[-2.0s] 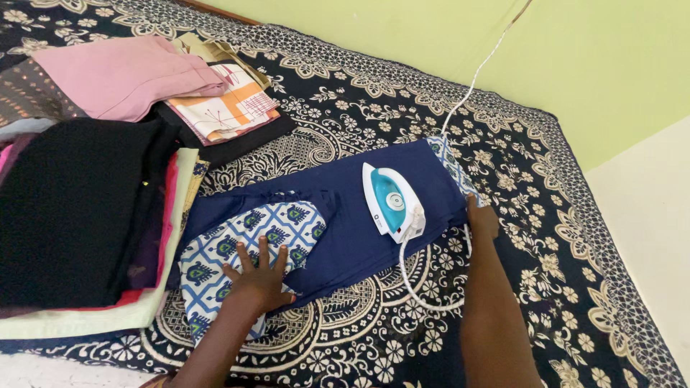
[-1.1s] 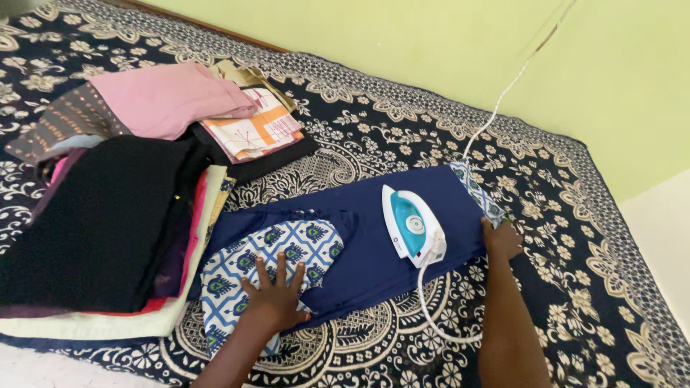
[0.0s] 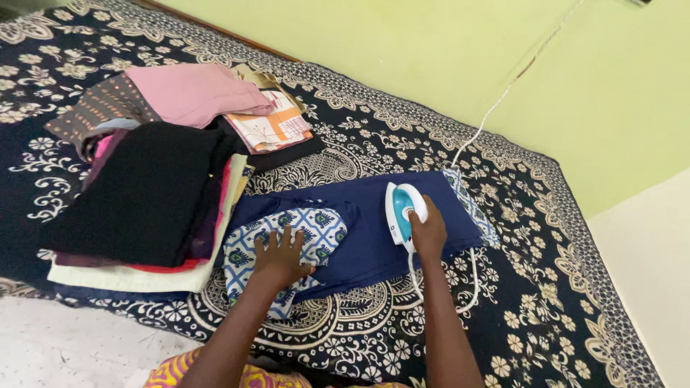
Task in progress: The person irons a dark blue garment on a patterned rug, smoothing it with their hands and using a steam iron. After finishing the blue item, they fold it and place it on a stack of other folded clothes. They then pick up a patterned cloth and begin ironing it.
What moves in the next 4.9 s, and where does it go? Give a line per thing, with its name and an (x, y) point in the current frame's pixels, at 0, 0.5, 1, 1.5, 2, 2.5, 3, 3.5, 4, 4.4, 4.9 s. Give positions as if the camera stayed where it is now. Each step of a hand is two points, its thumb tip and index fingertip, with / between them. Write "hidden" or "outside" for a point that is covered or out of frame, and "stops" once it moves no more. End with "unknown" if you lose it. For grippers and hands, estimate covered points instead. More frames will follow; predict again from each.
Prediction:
white and teal steam iron: (404, 212) (286, 251) (320, 237) (367, 254) (375, 233) (400, 234) (371, 208) (422, 219) (438, 211) (411, 227) (311, 237)
left hand: (313, 270)/(300, 230) (278, 296)/(259, 239) (277, 299)/(257, 238) (279, 299)/(290, 240) (278, 299)/(294, 249) (281, 299)/(294, 249) (278, 298)/(294, 249) (276, 299)/(293, 249) (276, 292)/(291, 244) (262, 267)/(255, 256) (236, 252)/(223, 239)
right hand: (411, 210)/(426, 195) (293, 257)/(303, 231) (332, 235)/(334, 210) (378, 244)/(383, 221) (386, 231)/(394, 208) (411, 236)/(417, 212) (381, 206)/(387, 184) (432, 219)/(441, 199) (446, 208)/(456, 191) (420, 229)/(428, 204) (321, 240)/(322, 214)

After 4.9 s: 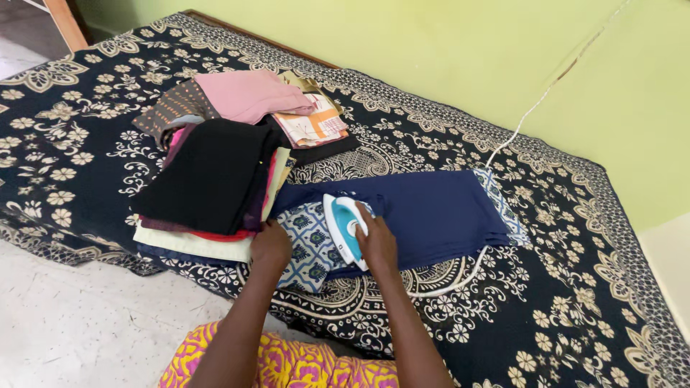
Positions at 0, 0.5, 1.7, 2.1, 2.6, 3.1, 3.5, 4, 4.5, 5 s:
white and teal steam iron: (345, 228) (406, 231) (444, 229) (490, 236) (477, 230) (476, 230) (458, 232) (370, 224) (334, 205) (357, 245)
dark blue garment with patterned trim: (397, 221) (388, 224) (428, 212) (434, 213) (427, 216) (397, 231) stops
left hand: (279, 235)/(268, 222) (283, 225)/(274, 218) (394, 195)/(400, 182) (403, 187)/(391, 164) (374, 229)/(345, 188) (314, 215)/(305, 200) (359, 283)/(373, 259) (331, 261)/(317, 213) (323, 261)/(312, 211) (324, 262)/(318, 217)
right hand: (356, 227)/(357, 203) (417, 229)/(426, 209) (457, 227)/(472, 210) (507, 240)/(527, 227) (493, 234)/(510, 218) (493, 234)/(509, 219) (474, 234)/(490, 216) (383, 226)/(390, 201) (344, 200)/(345, 176) (368, 246)/(368, 218)

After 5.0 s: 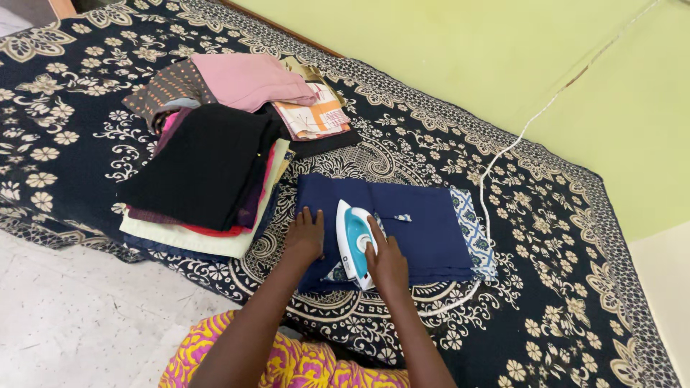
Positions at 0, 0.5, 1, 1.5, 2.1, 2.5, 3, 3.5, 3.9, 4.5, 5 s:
white and teal steam iron: (358, 241) (347, 195) (386, 266) (413, 245) (436, 236) (418, 255) (417, 249) (418, 249) (415, 252) (323, 234) (324, 200)
left hand: (321, 255)/(317, 209) (322, 254)/(320, 209) (322, 254)/(320, 209) (379, 277)/(367, 244) (363, 261)/(364, 218) (365, 228)/(364, 223) (391, 209)/(394, 204) (343, 226)/(342, 217) (348, 293)/(359, 259) (309, 270)/(297, 259) (310, 258)/(297, 252)
right hand: (369, 243)/(371, 215) (355, 195)/(360, 168) (400, 272)/(407, 244) (424, 247)/(437, 225) (448, 239)/(463, 219) (425, 252)/(443, 233) (422, 249)/(440, 233) (423, 250)/(441, 234) (424, 246)/(440, 232) (334, 231)/(338, 202) (335, 198)/(339, 172)

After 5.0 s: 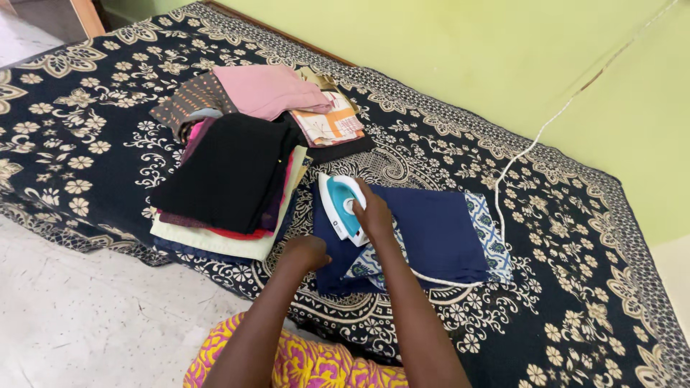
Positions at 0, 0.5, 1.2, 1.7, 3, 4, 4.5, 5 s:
white and teal steam iron: (343, 206) (333, 236) (341, 246) (349, 220) (442, 218) (437, 252) (425, 227) (440, 237)
left hand: (329, 263)/(317, 257) (322, 261)/(313, 252) (305, 235)/(304, 236) (338, 261)/(320, 212) (376, 255)/(367, 245) (388, 251)/(378, 223) (397, 276)/(398, 250) (393, 274)/(394, 250)
right hand: (353, 204)/(357, 178) (345, 238)/(347, 209) (356, 248)/(357, 219) (361, 221)/(370, 194) (454, 223)/(470, 205) (447, 249)/(465, 235) (437, 226)/(446, 205) (453, 240)/(462, 217)

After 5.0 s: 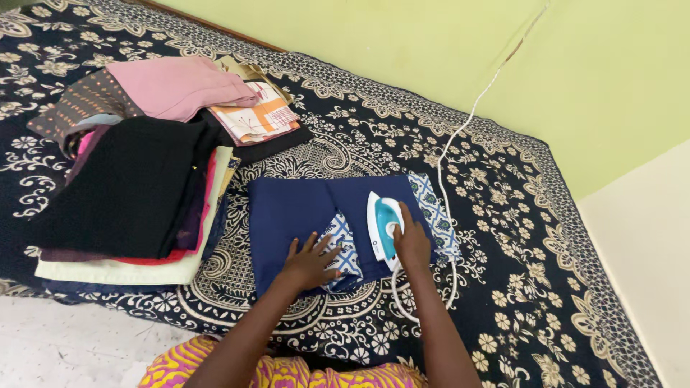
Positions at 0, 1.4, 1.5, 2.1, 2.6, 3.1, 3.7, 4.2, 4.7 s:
white and teal steam iron: (385, 227) (392, 263) (375, 260) (412, 219) (408, 263) (446, 261) (361, 265) (411, 212) (377, 255)
dark blue garment with patterned trim: (345, 230) (312, 263) (319, 253) stops
left hand: (339, 274)/(339, 247) (269, 263)/(254, 242) (313, 277)/(309, 235) (332, 306)/(337, 265) (335, 307)/(339, 266) (337, 304)/(341, 262) (334, 307)/(338, 263) (331, 307)/(336, 265) (338, 266)/(338, 230)
right hand: (397, 228)/(404, 204) (400, 264)/(410, 238) (384, 263)/(392, 236) (421, 220)/(431, 198) (423, 269)/(430, 243) (459, 263)/(472, 240) (373, 265)/(377, 237) (421, 211)/(431, 191) (391, 258)/(395, 229)

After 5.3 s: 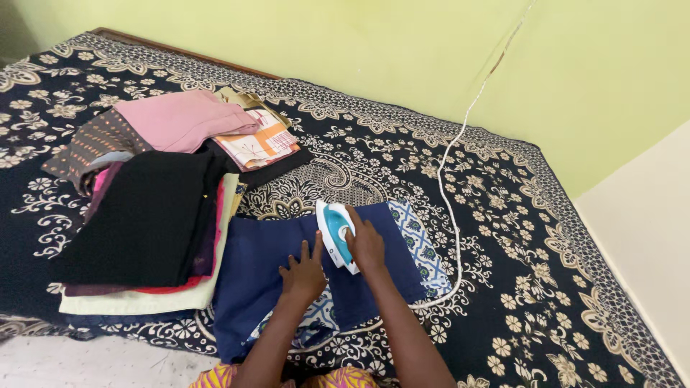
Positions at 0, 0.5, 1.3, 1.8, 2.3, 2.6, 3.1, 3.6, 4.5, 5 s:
white and teal steam iron: (337, 234) (358, 254) (392, 251) (410, 223) (463, 284) (438, 291) (339, 276) (343, 255) (457, 234) (465, 235)
left hand: (323, 275)/(318, 233) (314, 271)/(314, 232) (314, 273)/(316, 236) (313, 273)/(315, 234) (315, 275)/(316, 235) (314, 279)/(315, 236) (309, 273)/(313, 234) (310, 277)/(312, 237) stops
right hand: (347, 231)/(349, 205) (371, 254)/(373, 228) (403, 250)/(407, 225) (420, 220)/(428, 199) (476, 284)/(487, 259) (453, 290)/(459, 263) (349, 273)/(348, 244) (354, 254)/(356, 226) (467, 231)/(473, 210) (447, 287)/(450, 299)

